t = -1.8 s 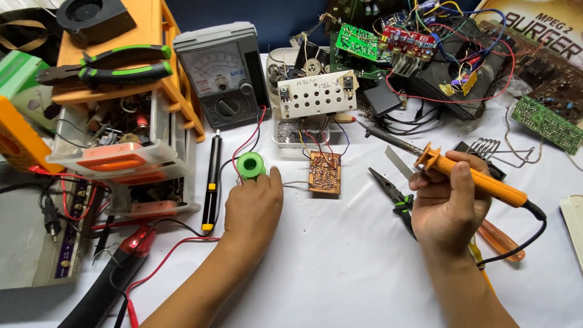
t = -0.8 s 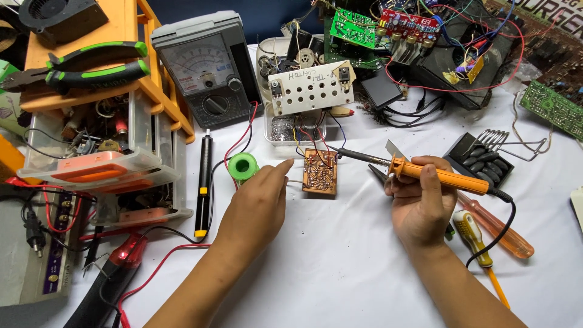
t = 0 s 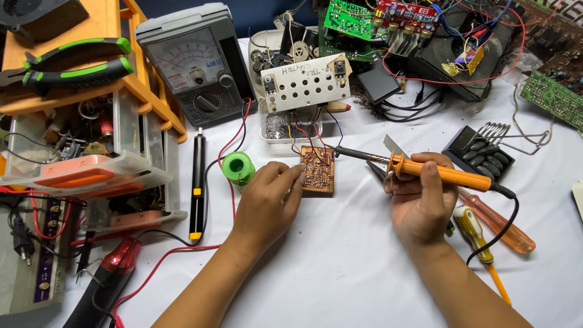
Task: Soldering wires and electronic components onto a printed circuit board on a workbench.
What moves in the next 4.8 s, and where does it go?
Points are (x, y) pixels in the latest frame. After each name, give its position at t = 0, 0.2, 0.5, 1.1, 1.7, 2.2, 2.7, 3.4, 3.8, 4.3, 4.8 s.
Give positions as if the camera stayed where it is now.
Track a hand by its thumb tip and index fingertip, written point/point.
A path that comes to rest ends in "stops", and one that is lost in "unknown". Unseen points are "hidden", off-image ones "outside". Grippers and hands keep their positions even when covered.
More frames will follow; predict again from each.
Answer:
orange soldering iron: (413, 168) (415, 169) (418, 169) (420, 172) (428, 170) (425, 171) (428, 173) (420, 177) (418, 182) (419, 193) (408, 198)
strand of solder wire: (302, 186) (301, 182) (296, 178) (303, 182) (303, 184) (297, 181) (296, 178) (295, 175) (295, 181) (304, 184) (303, 185)
left hand: (300, 177)/(303, 168) (297, 177)/(302, 168) (290, 177)/(300, 160) (297, 185)/(302, 177) (297, 186)/(302, 181) (296, 185)/(299, 180) (305, 181)/(309, 173) (294, 175)/(291, 173) (298, 183)/(298, 181) (294, 189)/(296, 188) (293, 191)/(292, 191)
right hand: (430, 164)/(416, 159) (432, 163)/(417, 159) (431, 163)/(418, 160) (434, 164)/(423, 165) (443, 164)/(432, 164) (439, 165)/(427, 165) (442, 166)/(431, 166) (438, 168)/(423, 169) (421, 174)/(421, 175) (422, 182)/(415, 187) (404, 187)/(402, 194)

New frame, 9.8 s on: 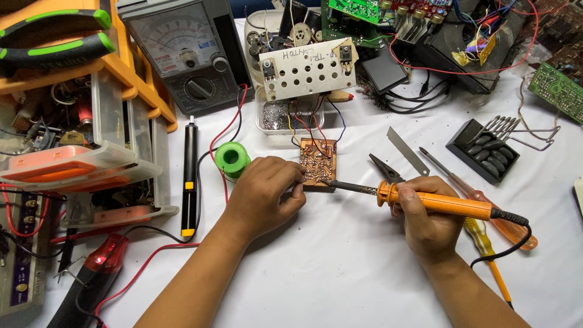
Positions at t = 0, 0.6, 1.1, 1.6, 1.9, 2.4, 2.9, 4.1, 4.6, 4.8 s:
orange soldering iron: (405, 198) (405, 198) (405, 198) (420, 186) (409, 189) (400, 191) stops
left hand: (301, 184)/(298, 185) (298, 184)/(298, 183) (297, 180)/(299, 180) (288, 174)/(289, 177) (287, 178)/(287, 182) (285, 182)/(285, 183) (288, 184)/(288, 186) (286, 180)/(288, 182) stops
right hand: (409, 191)/(401, 190) (410, 192)/(402, 190) (408, 192)/(401, 192) (423, 176)/(415, 180) (412, 178)/(404, 183) (400, 183)/(394, 185) (400, 186)/(395, 186) (397, 185)/(391, 185) (402, 183)/(393, 183) (402, 185)/(395, 187)

